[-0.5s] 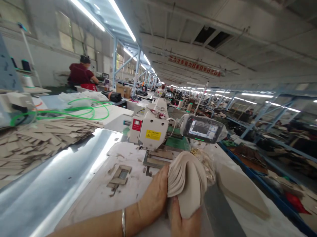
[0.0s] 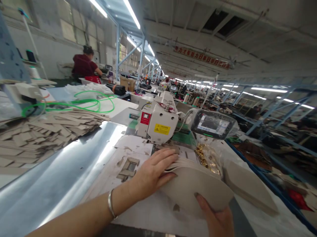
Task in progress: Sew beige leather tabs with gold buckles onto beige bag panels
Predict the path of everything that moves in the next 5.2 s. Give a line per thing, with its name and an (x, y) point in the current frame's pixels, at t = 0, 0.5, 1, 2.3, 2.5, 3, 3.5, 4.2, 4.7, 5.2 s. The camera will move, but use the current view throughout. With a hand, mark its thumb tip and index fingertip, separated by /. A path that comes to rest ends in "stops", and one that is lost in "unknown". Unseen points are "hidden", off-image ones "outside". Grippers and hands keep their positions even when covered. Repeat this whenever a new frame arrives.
stack of beige bag panels: (197, 184) (198, 183) (188, 199) (170, 225) (170, 224) (171, 220) (172, 219) (173, 213) (173, 204) (173, 222)
left hand: (174, 174)/(179, 155) (167, 173)/(173, 155) (181, 198)/(183, 194) (162, 193)/(164, 183) (161, 190)/(161, 191) (160, 202)/(165, 203) (163, 210)/(167, 195) (163, 224)/(177, 206) (153, 232)/(178, 214) outside/(173, 210)
right hand: (199, 191)/(207, 183) (211, 193)/(226, 189) (169, 236)/(172, 203) (198, 227)/(205, 204) (198, 225)/(204, 202) (199, 211)/(194, 187) (194, 213)/(191, 189) outside/(185, 218) unknown

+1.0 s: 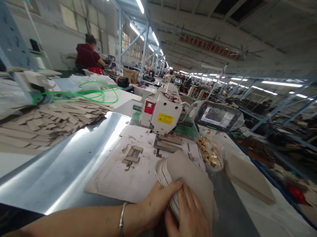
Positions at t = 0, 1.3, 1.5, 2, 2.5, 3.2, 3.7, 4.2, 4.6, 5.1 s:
stack of beige bag panels: (187, 184) (170, 206) (170, 205) (171, 202) (172, 202) (173, 197) (174, 189) (173, 204) (174, 207) (178, 205)
left hand: (181, 181)/(184, 179) (164, 178)/(165, 169) (162, 175)/(162, 176) (161, 184)/(166, 186) (164, 192)/(168, 180) (164, 203)/(177, 189) (155, 208)/(178, 194) (157, 219)/(173, 192) (158, 218)/(174, 190) (160, 216)/(173, 187)
right hand: (169, 214)/(172, 187) (196, 209)/(204, 189) (196, 206)/(202, 187) (198, 194)/(194, 174) (192, 197)/(191, 176) (195, 218)/(184, 200) unknown

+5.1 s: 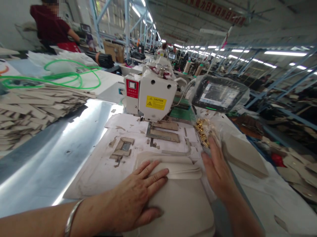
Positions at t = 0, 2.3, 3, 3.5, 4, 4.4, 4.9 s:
stack of beige bag panels: (176, 196) (165, 177) stops
beige bag panel: hidden (160, 141) (156, 137) (159, 135) (164, 134) (167, 130) (161, 131)
left hand: (156, 214)/(169, 181) (153, 160)/(155, 150) (154, 162)/(153, 151) (154, 160)/(153, 148) stops
right hand: (199, 157)/(203, 139) (186, 138)/(188, 134) (186, 142)/(188, 135) (190, 161)/(184, 151) (189, 158)/(183, 148) (189, 159)/(183, 149) (191, 161)/(185, 151)

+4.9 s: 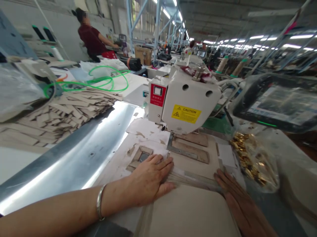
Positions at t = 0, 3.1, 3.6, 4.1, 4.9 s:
beige bag panel: (194, 162) (204, 169) stops
beige leather tab: hidden hidden (202, 161) (202, 158) (202, 153)
gold buckle: hidden (231, 167) (223, 166) (225, 167) hidden
right hand: (226, 196)/(217, 177) (230, 155)/(231, 157) (226, 160)/(219, 154) (220, 164)/(216, 160) (207, 152)/(209, 157)

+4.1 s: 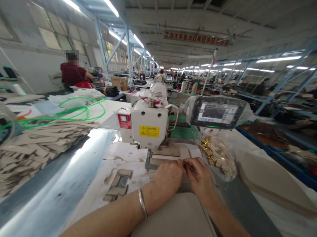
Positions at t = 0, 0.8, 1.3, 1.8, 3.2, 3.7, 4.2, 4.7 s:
beige leather tab: (175, 165) (176, 161) (175, 159) (174, 159) (174, 158) (178, 160) (170, 159) (171, 158)
left hand: (175, 168)/(179, 168) (177, 176)/(174, 157) (174, 172)/(171, 155) (173, 172)/(170, 156) (172, 172)/(170, 156) (175, 172)/(176, 159) (161, 174)/(159, 160) (161, 172)/(160, 161)
right hand: (187, 166)/(184, 164) (180, 159)/(184, 164) (176, 157)/(180, 161) (176, 157)/(184, 161) unknown

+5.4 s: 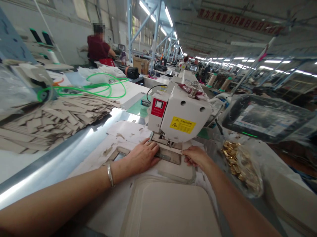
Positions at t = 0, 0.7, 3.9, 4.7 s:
beige bag panel: hidden hidden (249, 186) (202, 169)
left hand: (160, 159)/(159, 151) (160, 157)/(160, 147) outside/(207, 233) (181, 201)/(183, 185)
right hand: (182, 153)/(184, 154) (181, 149)/(182, 150) (264, 182)/(261, 180) (211, 159)/(209, 156)

